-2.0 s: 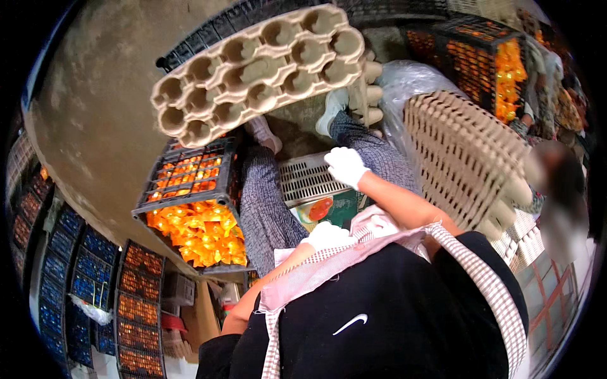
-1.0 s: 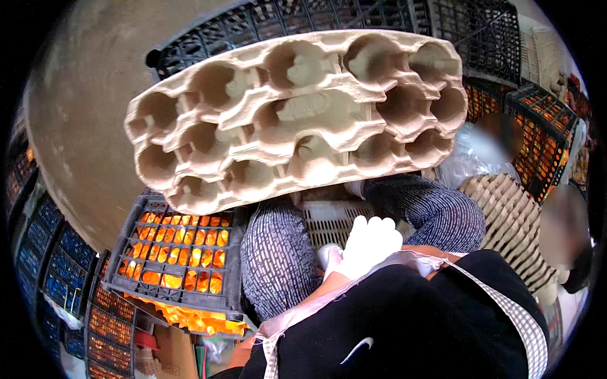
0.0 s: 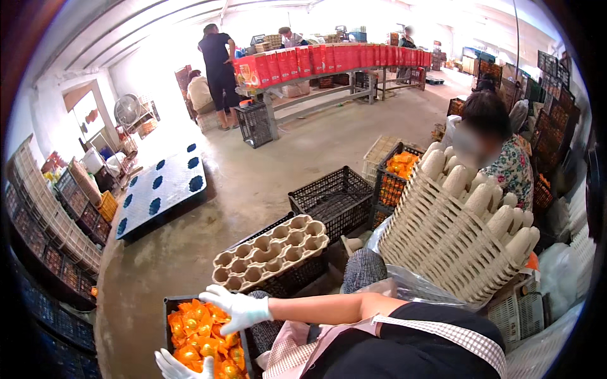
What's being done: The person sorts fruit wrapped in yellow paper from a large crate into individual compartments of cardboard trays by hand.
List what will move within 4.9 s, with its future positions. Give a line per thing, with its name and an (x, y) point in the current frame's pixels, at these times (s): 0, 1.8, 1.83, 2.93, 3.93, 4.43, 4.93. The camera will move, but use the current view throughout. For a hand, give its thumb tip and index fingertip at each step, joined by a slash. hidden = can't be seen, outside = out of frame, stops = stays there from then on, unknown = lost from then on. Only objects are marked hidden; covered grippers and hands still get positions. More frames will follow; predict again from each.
bunch of orange-wrapped fruit: hidden (214, 350) (213, 349) (207, 350) (196, 291) (262, 268) (261, 271)
left hand: (209, 355)/(162, 346) (222, 362)/(183, 346) (223, 363)/(185, 346) (218, 359)/(195, 343) (195, 287)/(165, 277) (267, 254)/(246, 262) (272, 256)/(258, 270)
right hand: (227, 329)/(202, 292) (220, 343)/(189, 322) (221, 344)/(190, 323) (206, 353)/(195, 330) (178, 285)/(170, 276) (254, 261)/(246, 258) (259, 263)/(245, 259)

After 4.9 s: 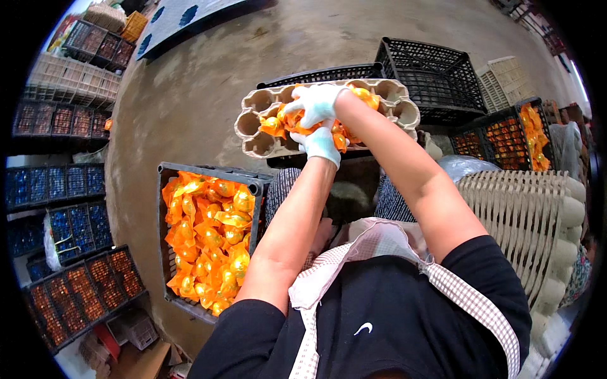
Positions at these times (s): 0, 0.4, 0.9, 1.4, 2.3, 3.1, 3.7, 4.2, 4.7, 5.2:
bunch of orange-wrapped fruit: (305, 121) (318, 117) (309, 110) stops
orange-wrapped fruit: hidden hidden hidden hidden hidden (357, 86) (358, 74) (349, 85) (357, 78) (407, 136)
left hand: (329, 116)/(301, 124) (320, 121)/(287, 126) (288, 120)/(310, 109) (317, 121)/(315, 123) (317, 106)/(318, 116) (355, 81)/(365, 77) (351, 81)/(362, 68) (330, 76)/(344, 77) (348, 76)/(359, 73) (396, 134)/(396, 128)
right hand: (307, 125)/(288, 111) (344, 114)/(337, 94) (329, 159)/(316, 140) (382, 76)/(390, 70) (390, 80)/(392, 80) (379, 77)/(373, 78) (373, 58)/(368, 69) (361, 84)/(355, 78) (376, 82)/(371, 71) (420, 75)/(424, 69)

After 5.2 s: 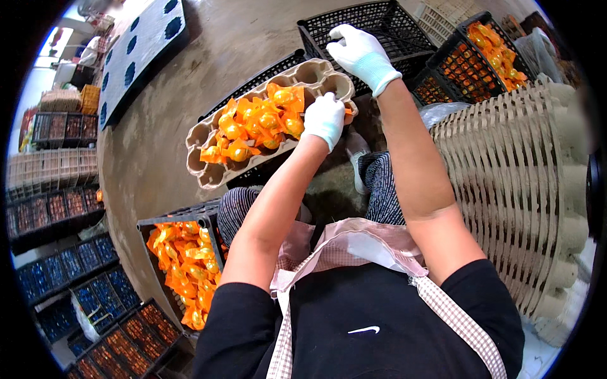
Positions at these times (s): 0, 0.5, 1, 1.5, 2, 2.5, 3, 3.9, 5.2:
orange-wrapped fruit: (346, 113) (340, 114) (334, 115) stops
orange-wrapped fruit: hidden (272, 103) (323, 78) (328, 85) (325, 91) (329, 92) (333, 87) stops
left hand: (338, 115)/(335, 108) (271, 132)/(273, 114) (280, 124)/(278, 108) (281, 110)/(281, 96) (310, 102)/(308, 100) (314, 108)/(312, 109) (244, 99)/(245, 96) (251, 112)/(248, 111) (293, 89)/(293, 88)
right hand: (328, 45)/(333, 36) (281, 100)/(271, 92) (329, 89)/(328, 67) (331, 90)/(327, 71) (329, 86)/(331, 85) (326, 82)/(330, 80) (270, 111)/(277, 99) (311, 68)/(315, 65) (291, 80)/(301, 77)

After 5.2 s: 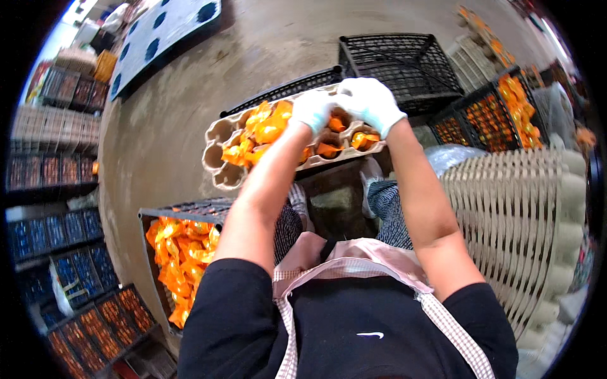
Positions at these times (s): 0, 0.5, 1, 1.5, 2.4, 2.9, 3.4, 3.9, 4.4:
orange-wrapped fruit: hidden hidden (287, 114) (276, 80) (286, 116) (273, 92) (277, 103) (281, 114) (281, 114)
orange-wrapped fruit: hidden hidden hidden hidden (245, 154) (245, 154) (239, 153) (213, 140) (218, 151)
left hand: (327, 104)/(327, 103) (230, 106)/(231, 100) (269, 121)/(265, 124) (257, 127)/(257, 120) (227, 124)/(223, 114) (234, 132)/(234, 132) (237, 158)/(245, 137) (215, 143)/(214, 135) (217, 156)/(217, 149)
right hand: (335, 98)/(344, 96) (270, 117)/(272, 106) (270, 146)/(274, 142) (279, 86)/(295, 82) (290, 115)/(291, 101) (280, 99)/(291, 91) (280, 108)/(283, 108) (306, 131)/(297, 126) (299, 119)/(301, 115)

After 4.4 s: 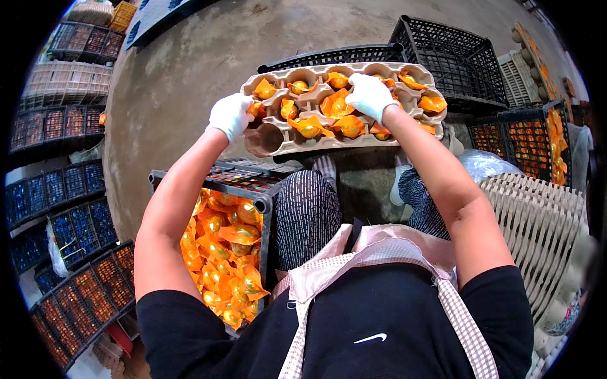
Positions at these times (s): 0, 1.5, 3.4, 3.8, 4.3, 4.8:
orange-wrapped fruit: (337, 81) (337, 81) (340, 66) (350, 65) (335, 74) (343, 86)
left hand: (250, 116)/(250, 108) (267, 148)/(253, 131) (313, 69)/(300, 58) (339, 60)/(347, 60) (257, 82)/(269, 77) (239, 72)/(259, 59)
right hand: (353, 90)/(354, 86) (309, 135)/(309, 130) (350, 60)/(353, 63) (367, 50)/(367, 61) (346, 64)/(347, 62) (346, 77)/(347, 74)

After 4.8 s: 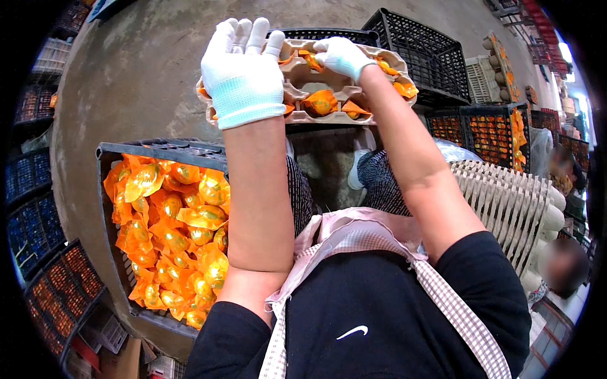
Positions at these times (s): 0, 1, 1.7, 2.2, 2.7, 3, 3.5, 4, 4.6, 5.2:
orange-wrapped fruit: hidden hidden (222, 264) (187, 273) (230, 332) (242, 340) hidden hidden hidden hidden
orange-wrapped fruit: hidden hidden hidden (202, 211) (190, 212) (180, 212) (279, 161) (276, 173) (270, 247) (336, 60)
orange-wrapped fruit: hidden hidden hidden hidden hidden hidden hidden hidden (177, 241) (169, 266)
left hand: (218, 27)/(237, 19) (249, 36)/(255, 32) (244, 285)/(212, 257) (169, 276)/(171, 257) (230, 329)/(229, 321) (233, 336)/(226, 324) (190, 242)/(164, 242) (173, 240)/(153, 221) (192, 244)/(173, 243) (171, 287)/(166, 277)
right hand: (314, 54)/(315, 52) (314, 98)/(311, 97) (202, 218)/(201, 203) (213, 224)/(194, 191) (212, 207)/(165, 167) (180, 218)/(165, 192) (303, 153)/(270, 134) (291, 162)/(284, 155) (292, 253)/(293, 255) (351, 62)/(353, 59)

